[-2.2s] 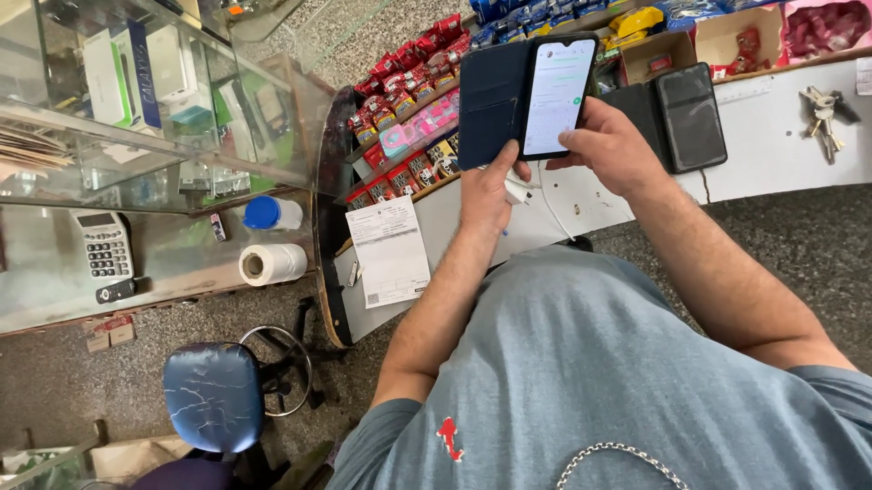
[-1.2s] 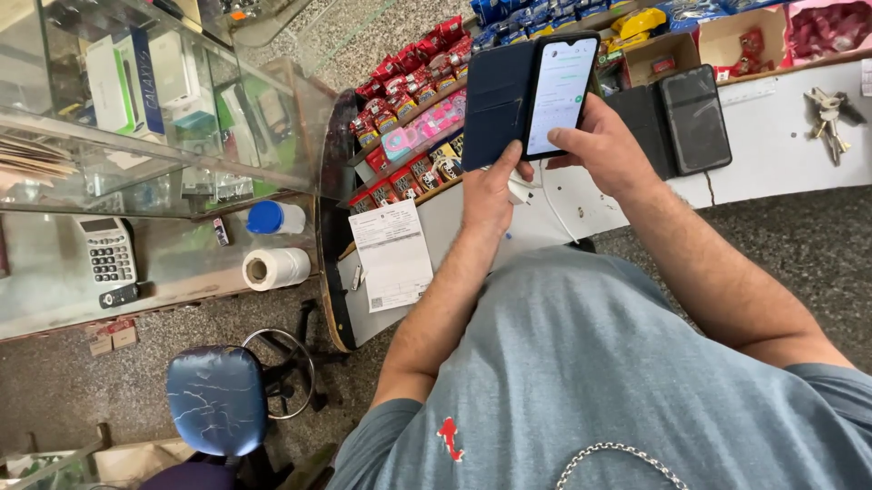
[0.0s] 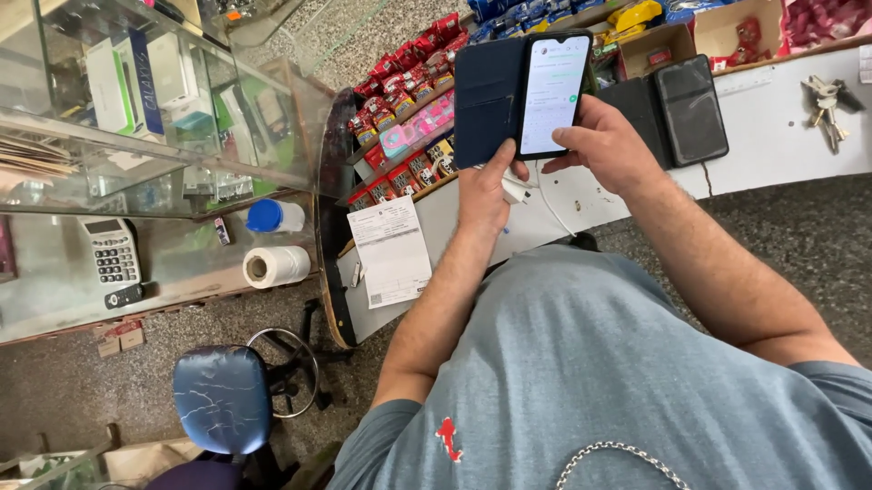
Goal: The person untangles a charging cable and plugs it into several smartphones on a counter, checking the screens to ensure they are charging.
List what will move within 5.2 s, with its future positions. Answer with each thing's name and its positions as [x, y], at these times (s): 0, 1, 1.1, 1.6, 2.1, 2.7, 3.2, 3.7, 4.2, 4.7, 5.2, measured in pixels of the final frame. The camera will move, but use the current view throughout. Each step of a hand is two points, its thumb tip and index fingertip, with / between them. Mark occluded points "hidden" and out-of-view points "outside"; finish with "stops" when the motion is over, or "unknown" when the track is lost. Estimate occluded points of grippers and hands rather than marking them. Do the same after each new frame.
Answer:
smartphone in blue flip case: [525, 98] [522, 96] [522, 95] [524, 99] [527, 103] [523, 105] [523, 104] [533, 95] [562, 87] [603, 82] [590, 102]
white charger with cable: [514, 189] [513, 186] [513, 186] [512, 192] [515, 197] [513, 196] [513, 194] [524, 184] [553, 179] [598, 176] [595, 187]
left hand: [513, 136]/[513, 148] [511, 133]/[511, 141] [511, 133]/[511, 141] [512, 136]/[512, 147] [515, 150]/[513, 138] [509, 150]/[504, 139] [512, 141]/[512, 153] [524, 135]/[526, 150] [554, 132]/[540, 110] [598, 127]/[592, 115] [593, 140]/[588, 133]
right hand: [556, 133]/[547, 113] [547, 131]/[543, 110] [545, 129]/[541, 107] [540, 124]/[541, 108] [536, 137]/[544, 110] [556, 136]/[542, 118] [562, 125]/[547, 121] [564, 152]/[555, 124] [612, 125]/[591, 108] [644, 140]/[631, 110] [638, 155]/[622, 126]

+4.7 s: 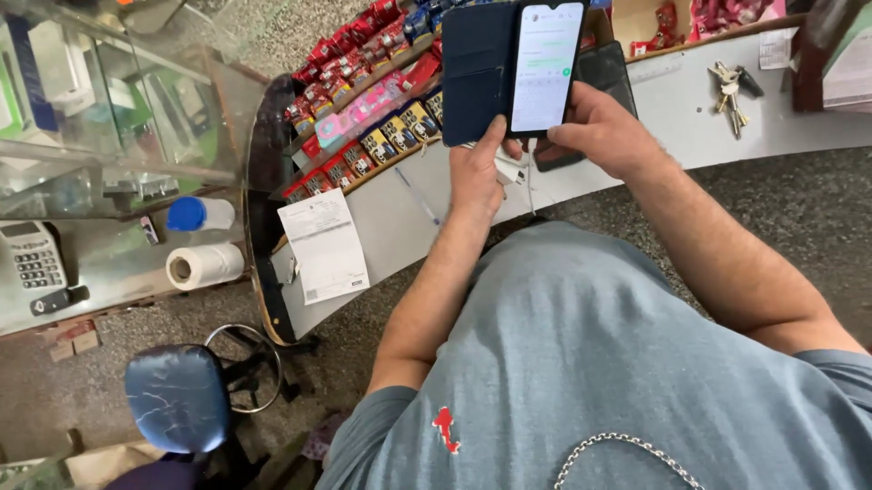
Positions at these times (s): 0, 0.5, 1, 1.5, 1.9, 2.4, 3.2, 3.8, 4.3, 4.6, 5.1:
smartphone in blue flip case: [515, 71] [505, 91] [482, 121] [475, 143] [476, 152] stops
white charger with cable: [508, 167] [507, 178] [490, 203] [430, 238] [385, 326] [401, 348] [404, 336] [404, 379] [406, 373] [407, 379] [408, 384]
left hand: [503, 118]/[500, 105] [500, 131]/[499, 124] [485, 160]/[491, 166] [430, 208]/[427, 194] [413, 320]/[420, 321] [419, 366]/[427, 370] [422, 348]/[424, 352] [416, 384]/[422, 389] [421, 372]/[423, 377] [421, 374]/[421, 382] [422, 381]/[427, 384]
right hand: [546, 131]/[535, 101] [544, 145]/[530, 116] [531, 170]/[512, 142] [516, 188]/[499, 172] [527, 189]/[526, 178] [499, 140]/[489, 129] [503, 141]/[487, 127] [503, 139]/[487, 125] [503, 132]/[490, 117] [504, 121]/[490, 105] [517, 131]/[510, 124]

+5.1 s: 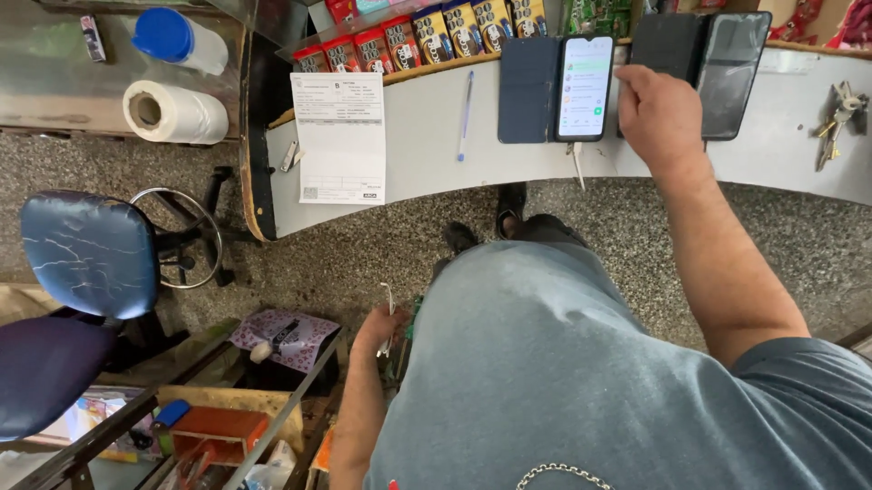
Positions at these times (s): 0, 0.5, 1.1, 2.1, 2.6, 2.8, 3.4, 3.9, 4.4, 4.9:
smartphone in black flip case: [703, 73] [703, 73] [703, 73] [688, 89] [683, 80] [732, 92] [543, 250] [416, 264] [396, 245] [376, 238]
white charger with cable: [388, 313] [396, 318] [402, 305] [401, 302] [404, 294] [415, 294] [410, 287] [398, 306] [390, 312] [342, 316]
left hand: [404, 314]/[407, 318] [404, 296]/[398, 325] [419, 302]/[403, 323] [421, 302]/[411, 321] [424, 301]/[406, 321] [431, 306]/[411, 326] [427, 294]/[446, 288] [415, 295]/[434, 276] [384, 285]/[388, 256] [353, 290]/[359, 283]
right hand: [626, 84]/[618, 71] [608, 110]/[598, 93] [691, 110]/[681, 101] [721, 90]/[769, 59] [703, 76]/[774, 51] [772, 70]/[838, 47] [550, 263]/[574, 208] [414, 305]/[418, 232] [427, 241]/[404, 177] [392, 188]/[384, 185]

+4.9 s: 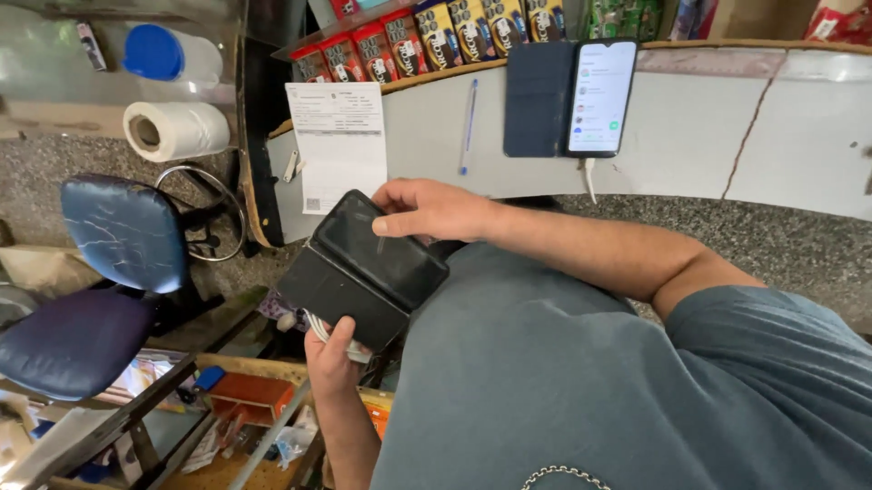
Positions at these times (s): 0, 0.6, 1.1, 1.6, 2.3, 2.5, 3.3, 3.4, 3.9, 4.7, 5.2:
smartphone in black flip case: [364, 268] [205, 280] [41, 174] [3, 147] hidden hidden hidden hidden hidden hidden hidden
white charger with cable: [334, 339] [197, 293] [6, 208] [48, 236] [191, 276] [261, 287] [439, 318] [465, 315] [587, 254] [619, 178] [619, 157]
left hand: [345, 313]/[351, 306] [213, 295]/[215, 306] [8, 190]/[33, 202] [61, 226]/[72, 227] [177, 257]/[195, 251] [264, 266]/[279, 263] [399, 348]/[412, 341] [429, 349]/[440, 341] [526, 304]/[527, 310] [615, 266]/[621, 257] [607, 263]/[612, 248]
right hand: [374, 227]/[371, 215] [251, 306]/[223, 286] [126, 171]/[123, 163] [142, 231]/[149, 229] [214, 286]/[190, 264] [287, 292]/[274, 276] [477, 317]/[470, 295] [495, 307]/[498, 284] [638, 202]/[657, 190] [629, 82]/[613, 59] [633, 39]/[627, 27]

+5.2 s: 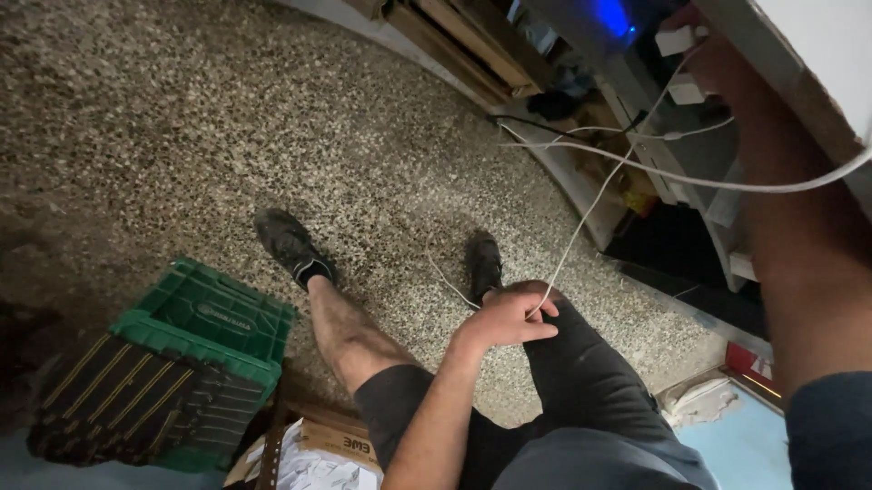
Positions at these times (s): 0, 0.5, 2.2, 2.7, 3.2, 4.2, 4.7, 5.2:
white charger with cable: [604, 188] [601, 178] [565, 149] [482, 105] [480, 117] [483, 67] [290, 92] outside
left hand: [556, 333]/[555, 311] [557, 323]/[556, 311] [525, 350]/[528, 339] [477, 332]/[507, 296] [502, 257]/[507, 252] [537, 4]/[533, 23] outside outside/[15, 54]
right hand: [662, 55]/[660, 37] [693, 91]/[660, 40] [505, 59]/outside outside [556, 153]/[552, 130] [565, 107]/[568, 108] [385, 63]/[309, 114] unknown

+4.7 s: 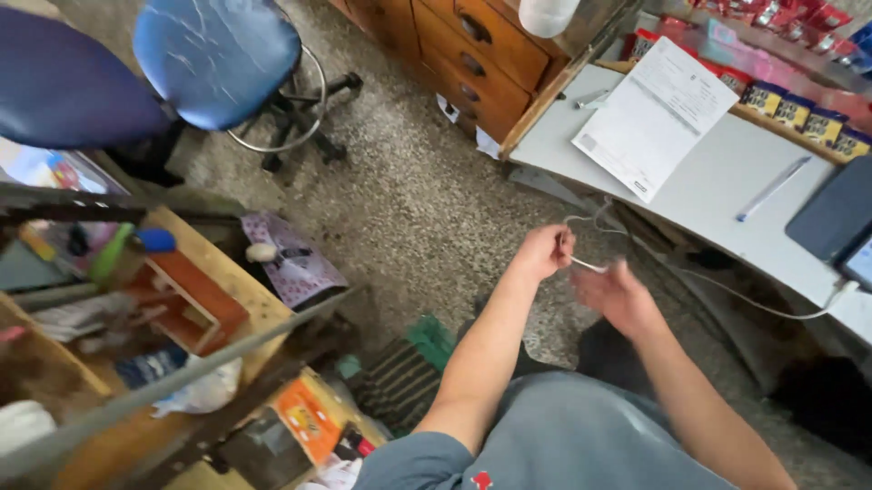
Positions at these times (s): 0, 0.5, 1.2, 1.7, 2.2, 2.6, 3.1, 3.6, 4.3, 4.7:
white charger with cable: [582, 261] [514, 261] outside outside outside outside outside outside stops
left hand: [567, 226]/[566, 232] [479, 225]/[487, 235] outside outside outside outside outside outside outside outside
right hand: [622, 263]/[589, 269] [629, 251]/[603, 261] outside outside outside outside outside outside outside outside

